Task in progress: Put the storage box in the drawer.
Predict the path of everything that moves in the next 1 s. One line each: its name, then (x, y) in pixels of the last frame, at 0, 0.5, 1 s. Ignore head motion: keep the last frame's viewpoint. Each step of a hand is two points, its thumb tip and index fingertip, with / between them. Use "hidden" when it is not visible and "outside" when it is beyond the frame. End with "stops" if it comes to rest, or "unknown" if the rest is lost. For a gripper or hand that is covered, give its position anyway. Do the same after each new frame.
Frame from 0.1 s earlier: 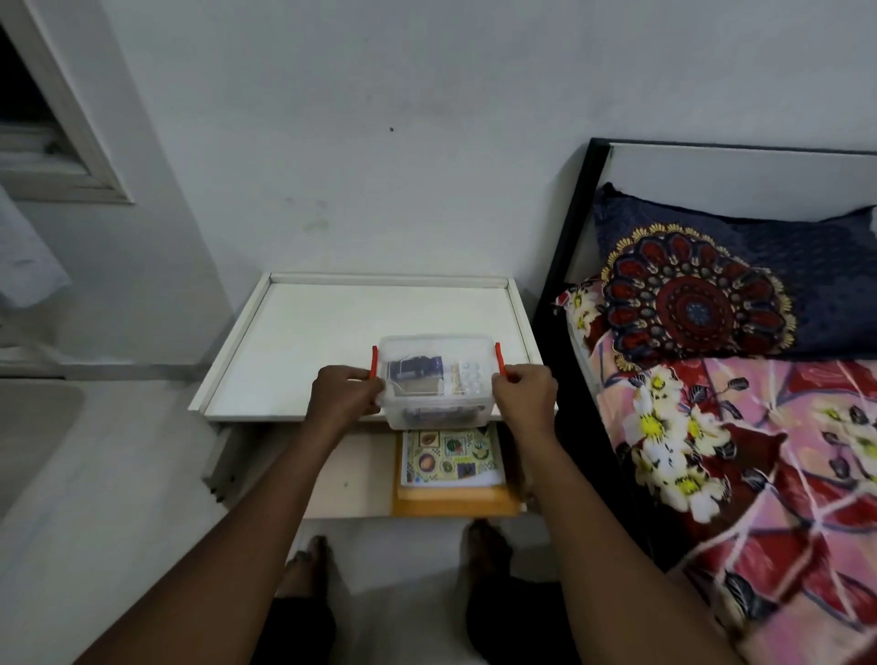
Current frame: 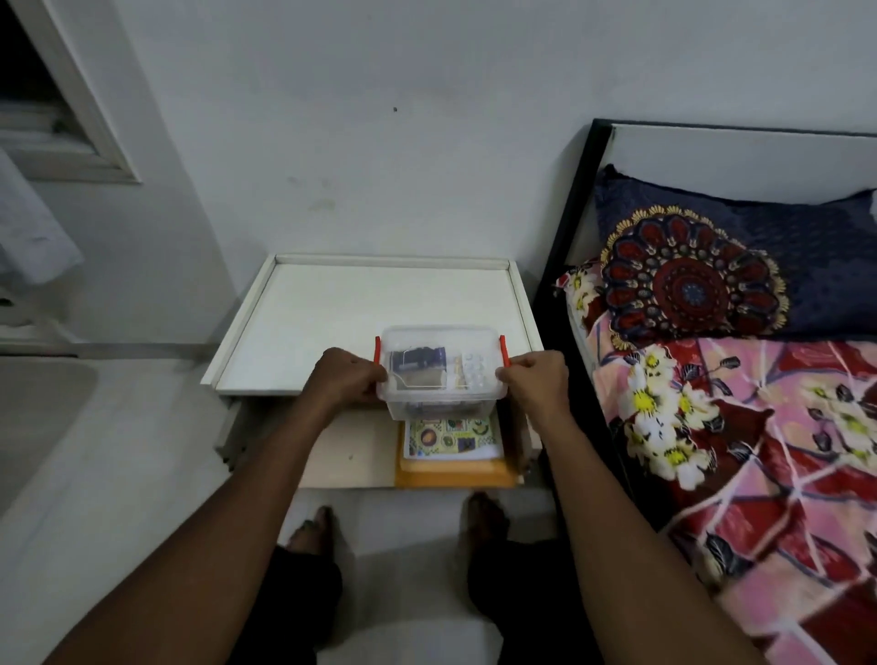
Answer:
clear plastic storage box with red latches: (441, 370) (438, 443) (443, 409)
left hand: (384, 382)/(381, 382) (387, 465)/(385, 465) (399, 413)/(400, 407)
right hand: (502, 378)/(508, 383) (493, 451)/(501, 444) (487, 415)/(493, 409)

